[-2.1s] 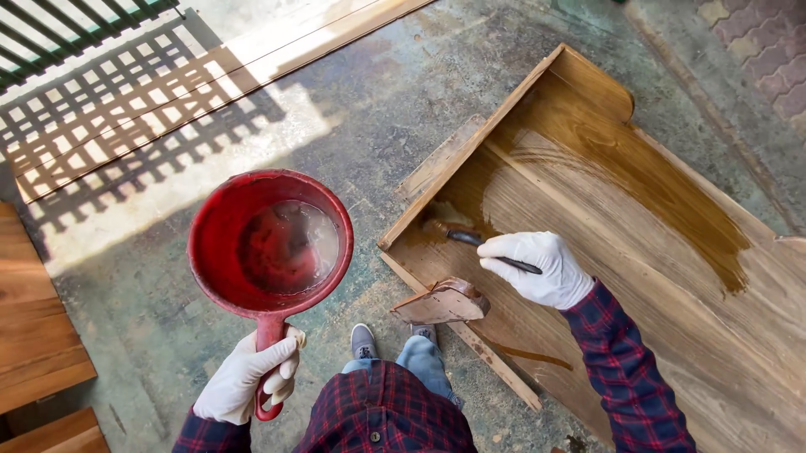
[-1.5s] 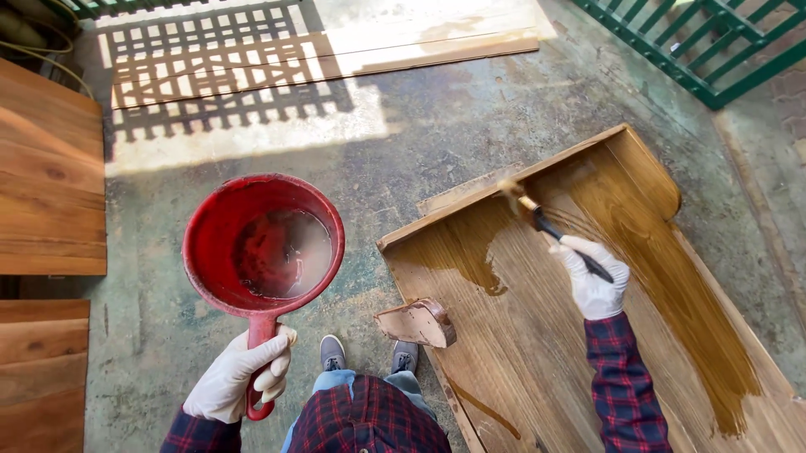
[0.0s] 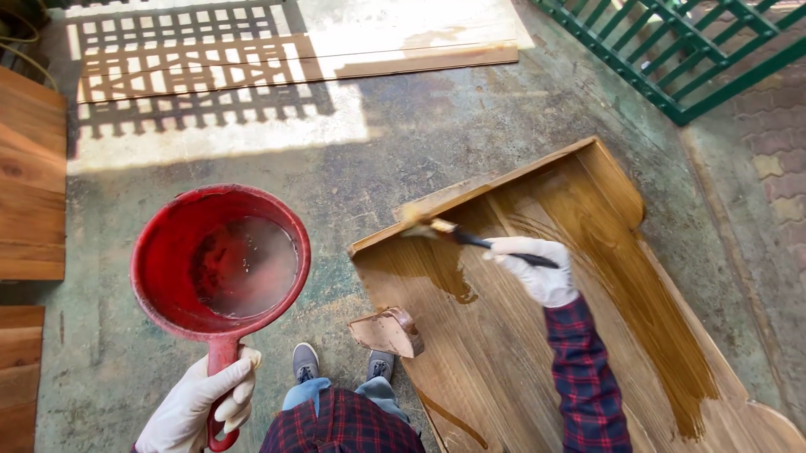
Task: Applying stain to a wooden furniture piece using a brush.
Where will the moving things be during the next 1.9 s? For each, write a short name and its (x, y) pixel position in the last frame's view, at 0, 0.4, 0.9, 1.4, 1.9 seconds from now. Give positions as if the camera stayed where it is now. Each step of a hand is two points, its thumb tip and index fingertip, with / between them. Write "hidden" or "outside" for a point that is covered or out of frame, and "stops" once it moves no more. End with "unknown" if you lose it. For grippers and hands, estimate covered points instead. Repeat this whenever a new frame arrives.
red plastic dipper: (222, 266) (222, 262) (217, 265) (205, 263) (202, 275)
black-handled paintbrush: (466, 238) (571, 192) (415, 270) (415, 256) (493, 246)
left hand: (247, 360)/(257, 363) (251, 364)/(260, 369) (254, 364)/(263, 368) (243, 361)/(254, 366) (236, 375)/(247, 377)
right hand: (499, 262)/(496, 246) (599, 202)/(597, 194) (401, 272)/(408, 273) (440, 238)/(437, 240) (511, 234)/(511, 235)

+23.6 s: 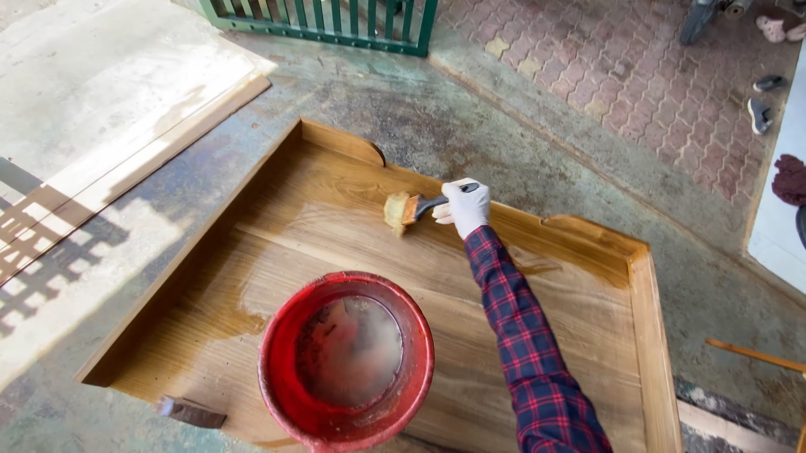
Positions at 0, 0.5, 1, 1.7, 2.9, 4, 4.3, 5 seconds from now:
red plastic dipper: hidden hidden hidden outside (558, 381) (386, 354) (389, 353) (372, 351)
black-handled paintbrush: (426, 204) (483, 236) (542, 268) outside (690, 434) (612, 285) (594, 332) (612, 303)
right hand: (447, 183)/(446, 186) (573, 247)/(581, 247) (563, 245)/(561, 251) outside outside/(717, 440) (642, 291)/(629, 285) (633, 323)/(616, 326) (646, 294)/(635, 294)

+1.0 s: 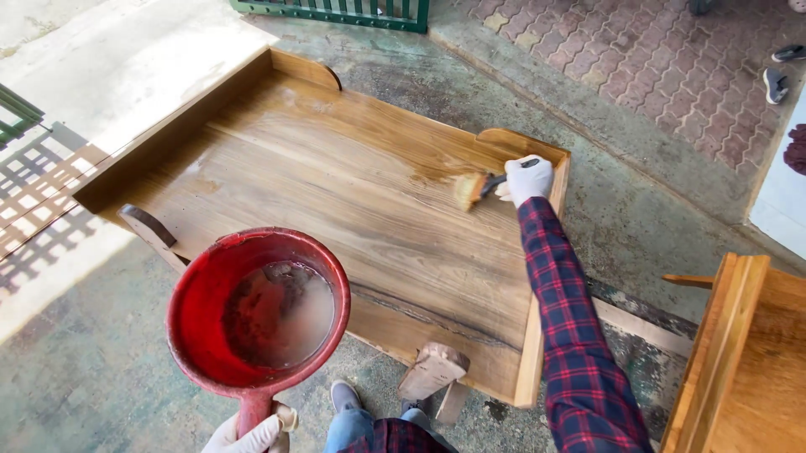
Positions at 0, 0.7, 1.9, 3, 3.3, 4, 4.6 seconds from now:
red plastic dipper: hidden (349, 281) (454, 234) (338, 246) (340, 245) (328, 246) (354, 247)
black-handled paintbrush: (491, 184) (467, 276) (525, 235) (558, 201) (538, 246) (552, 213) (554, 196)
right hand: (511, 161)/(509, 167) (505, 259)/(504, 254) (549, 256)/(551, 245) (585, 205)/(577, 204) (576, 238)/(562, 243) (585, 205)/(577, 207) (574, 199)/(569, 202)

